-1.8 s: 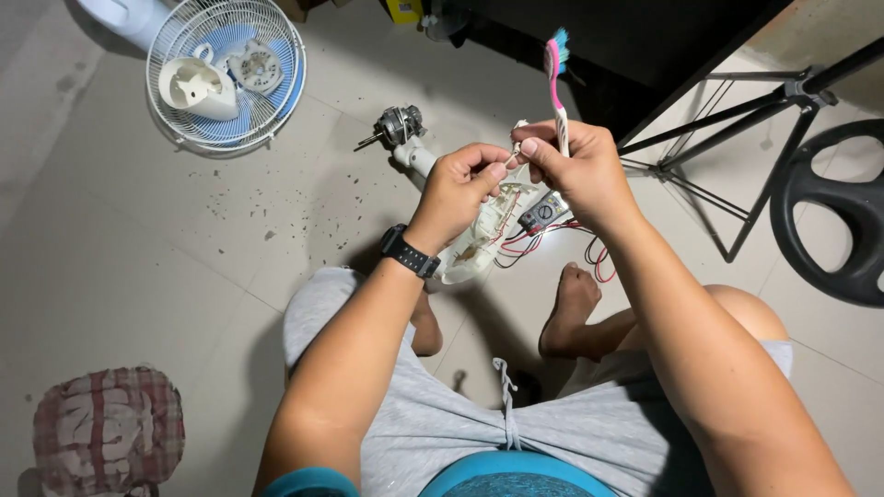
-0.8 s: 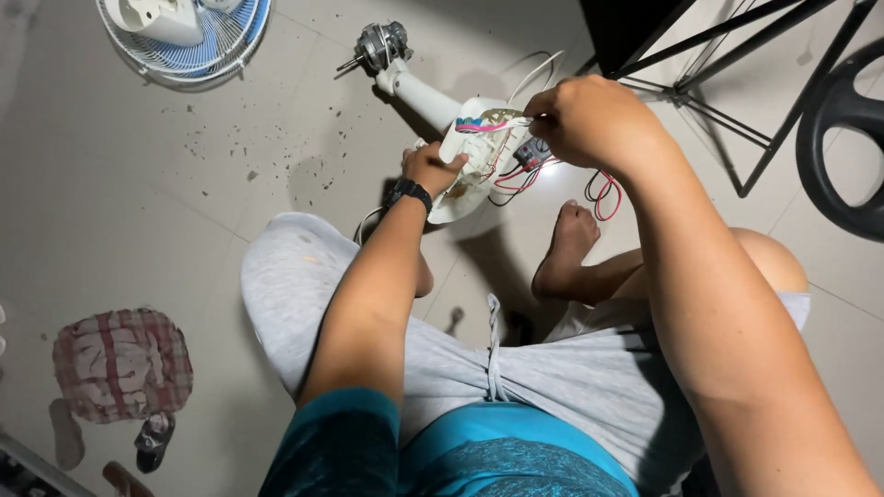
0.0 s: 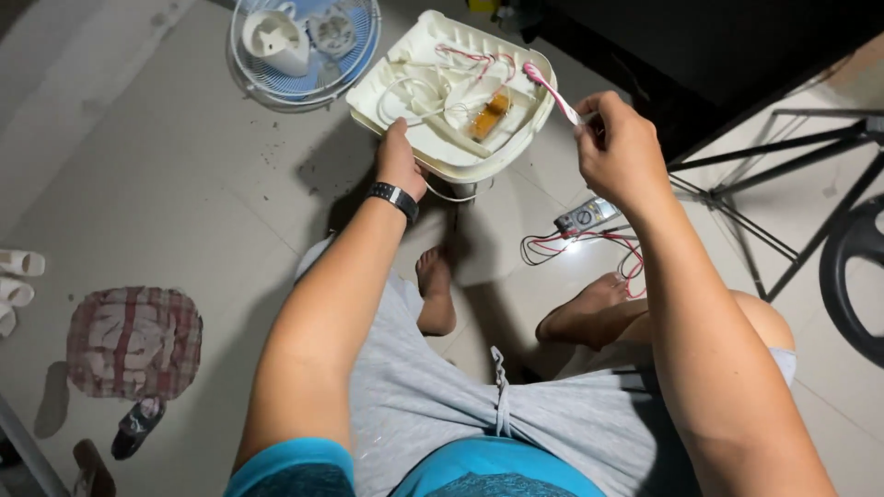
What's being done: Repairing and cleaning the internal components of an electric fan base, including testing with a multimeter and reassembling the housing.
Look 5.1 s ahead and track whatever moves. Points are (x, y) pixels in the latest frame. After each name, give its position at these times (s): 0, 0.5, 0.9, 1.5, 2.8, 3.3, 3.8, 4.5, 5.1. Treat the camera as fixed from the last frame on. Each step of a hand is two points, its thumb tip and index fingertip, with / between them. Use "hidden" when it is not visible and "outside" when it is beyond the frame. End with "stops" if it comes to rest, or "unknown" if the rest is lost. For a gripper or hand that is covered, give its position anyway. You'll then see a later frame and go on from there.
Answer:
pink and white toothbrush: (558, 98) (458, 131) (383, 196) (417, 144) (428, 111) (432, 132) (446, 123) (475, 116) (449, 151)
white fan base with neck and motor: (452, 99) (380, 119) (328, 127) (308, 130) (319, 121) (328, 122) (327, 122) (331, 122) (340, 121)
left hand: (397, 121)/(413, 120) (334, 112)/(329, 123) (286, 141)/(285, 144) (272, 162)/(275, 158) (284, 156)/(290, 150) (294, 156)/(298, 151) (290, 156)/(297, 151) (287, 155)/(289, 148) (291, 152)/(296, 144)
right hand: (585, 131)/(583, 115) (490, 148)/(481, 136) (417, 206)/(398, 190) (450, 157)/(431, 151) (467, 119)/(449, 111) (465, 133)/(455, 129) (487, 128)/(479, 120) (510, 122)/(499, 113) (479, 140)/(470, 150)

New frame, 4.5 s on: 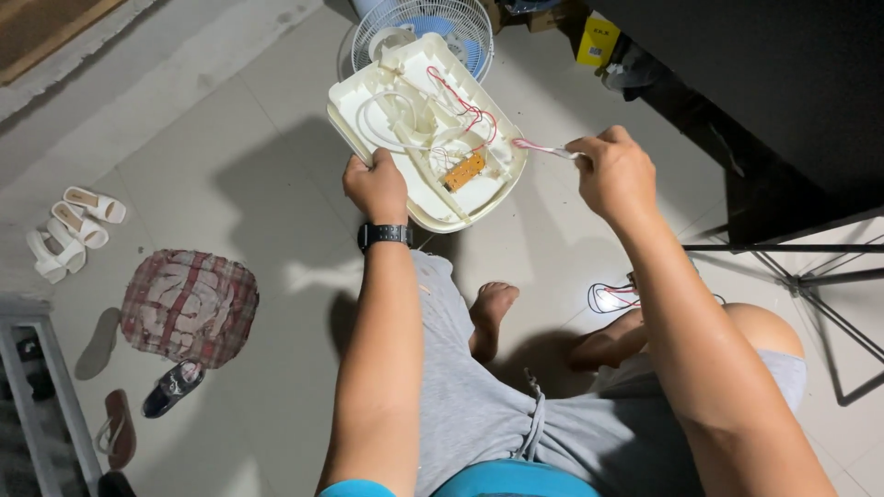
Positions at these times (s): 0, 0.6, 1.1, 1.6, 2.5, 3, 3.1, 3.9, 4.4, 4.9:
pink and white toothbrush: (550, 150) (522, 176) (546, 167) (524, 166) (540, 182) (551, 142) (555, 131) (540, 138) (542, 181) (543, 186)
white fan base with neck and motor: (427, 133) (433, 133) (430, 133) (436, 136) (438, 141) (435, 138) (438, 143) (456, 172) (462, 181) (465, 183)
left hand: (377, 157)/(378, 153) (381, 155)/(385, 150) (381, 156)/(382, 149) (383, 156)/(383, 149) (383, 159)/(386, 151) (380, 159)/(383, 150) (381, 161)/(386, 153) (398, 171)/(406, 164) (401, 175)/(412, 168) (405, 177)/(414, 172)
right hand: (582, 160)/(573, 151) (552, 170)/(542, 178) (576, 169)/(566, 169) (551, 179)/(544, 170) (564, 185)/(557, 183) (585, 148)/(577, 153) (589, 148)/(583, 149) (569, 150)/(562, 151) (564, 181)/(558, 179) (564, 184)/(561, 182)

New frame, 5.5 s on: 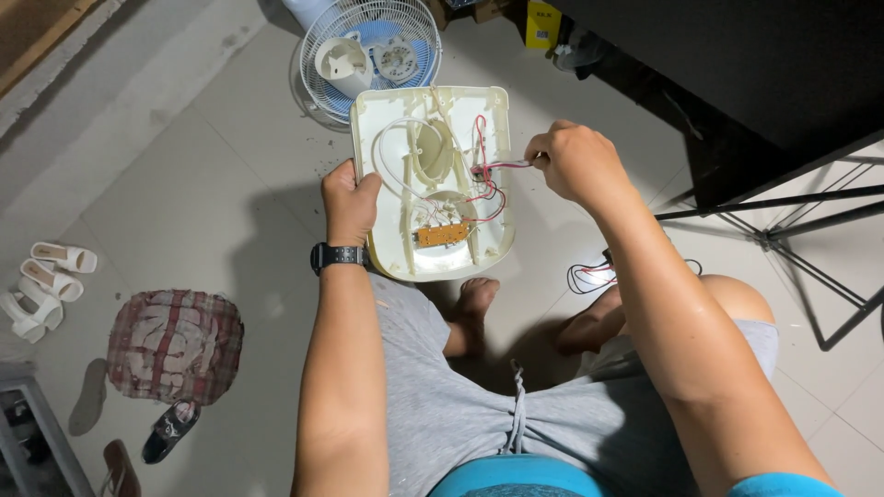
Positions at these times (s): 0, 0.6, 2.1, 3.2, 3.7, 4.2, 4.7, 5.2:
pink and white toothbrush: (511, 164) (512, 181) (530, 186) (514, 189) (520, 173) (497, 191) (493, 208) (514, 191)
white fan base with neck and motor: (434, 181) (433, 178) (417, 153) (407, 143) stops
left hand: (371, 181)/(380, 175) (369, 180)/(380, 174) (360, 169)/(367, 166) (351, 166)/(358, 167) stops
right hand: (537, 161)/(533, 161) (536, 173)/(532, 173) (564, 178)/(562, 180) (536, 188)/(532, 184) (544, 175)/(542, 171) (522, 188)/(518, 190) (520, 197)/(515, 207) (539, 182)/(541, 186)

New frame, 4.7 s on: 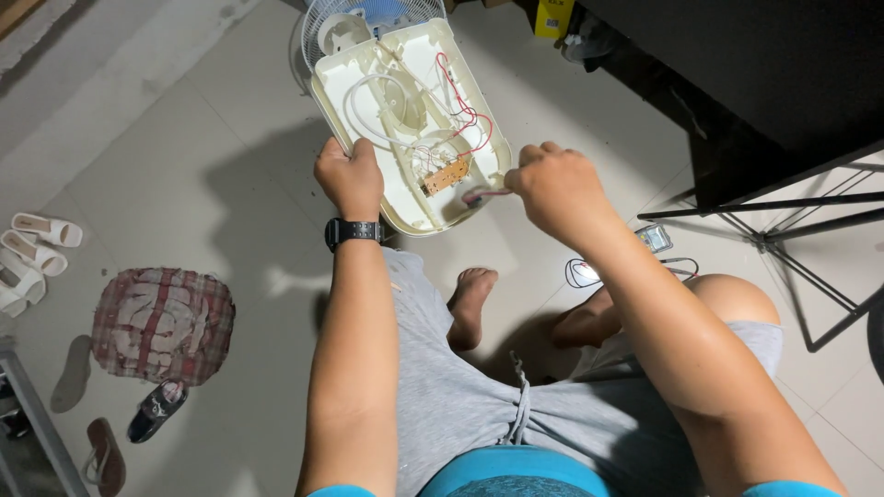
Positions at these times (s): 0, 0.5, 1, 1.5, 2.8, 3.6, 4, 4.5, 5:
pink and white toothbrush: (497, 192) (518, 176) (527, 163) (542, 143) (552, 98) (597, 165) (574, 165) (642, 89) (638, 93)
white fan base with neck and motor: (412, 124) (412, 122) (410, 124) (406, 127) (418, 131) (483, 135) (481, 132) (478, 134) (556, 182)
left hand: (357, 146)/(359, 144) (359, 146)/(362, 146) (354, 149)/(358, 148) (350, 150)/(354, 148) (360, 146)/(368, 151) (424, 134)/(428, 141) (422, 137)/(426, 142) (421, 132)/(426, 145) (498, 158)/(492, 175)
right hand: (525, 181)/(520, 192) (544, 167)/(547, 171) (555, 150)/(551, 153) (576, 138)/(572, 138) (595, 115)/(586, 105) (640, 173)/(632, 166) (608, 164)/(606, 169) (683, 111)/(675, 98) (670, 108)/(664, 104)

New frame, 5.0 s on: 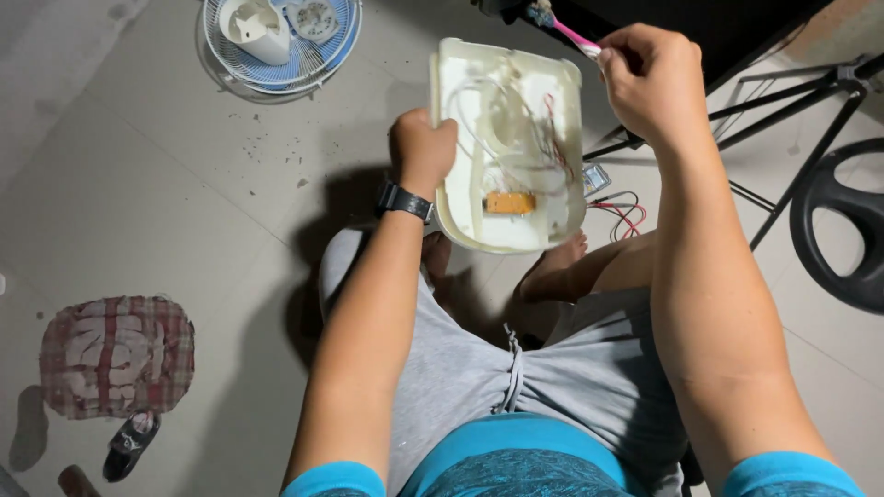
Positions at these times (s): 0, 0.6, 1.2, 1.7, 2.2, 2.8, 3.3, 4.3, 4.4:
pink and white toothbrush: (577, 41) (568, 58) (572, 71) (570, 93) (580, 94) (591, 100) (567, 100) (525, 105) (523, 98)
white fan base with neck and motor: (507, 145) (542, 177) (526, 171) (545, 204) (569, 231) (545, 225) (530, 253) stops
left hand: (443, 127)/(439, 145) (487, 142)/(484, 152) (474, 138)/(468, 141) (506, 165)/(497, 171) (545, 214)/(528, 206) (525, 228)/(511, 214) (509, 153)/(510, 153) (493, 76)/(493, 91) (491, 79)/(493, 91)
right hand: (611, 54)/(604, 50) (591, 71)/(595, 73) (596, 89)/(591, 84) (592, 110)/(592, 102) (596, 113)/(595, 106) (611, 116)/(606, 110) (591, 123)/(585, 116) (542, 124)/(541, 108) (544, 122)/(543, 107)

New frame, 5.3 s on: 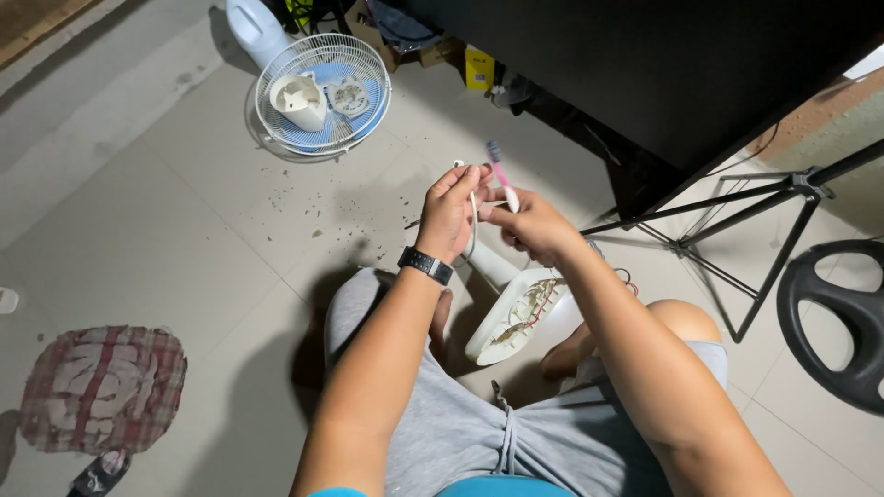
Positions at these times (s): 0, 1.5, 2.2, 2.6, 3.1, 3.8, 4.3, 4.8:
pink and white toothbrush: (503, 179) (431, 183) (341, 202) (357, 195) (357, 204) (363, 203) (482, 173) (510, 212)
left hand: (473, 165)/(479, 167) (410, 186)/(385, 158) (326, 208)/(315, 199) (290, 223)/(265, 180) (304, 214)/(318, 198) (324, 206)/(333, 202) (448, 217)/(430, 188) (473, 157)/(480, 161)
right hand: (486, 213)/(489, 206) (445, 207)/(448, 204) (364, 211)/(362, 203) (375, 207)/(373, 197) (378, 214)/(374, 206) (385, 211)/(381, 209) (499, 179)/(495, 200) (521, 226)/(523, 238)

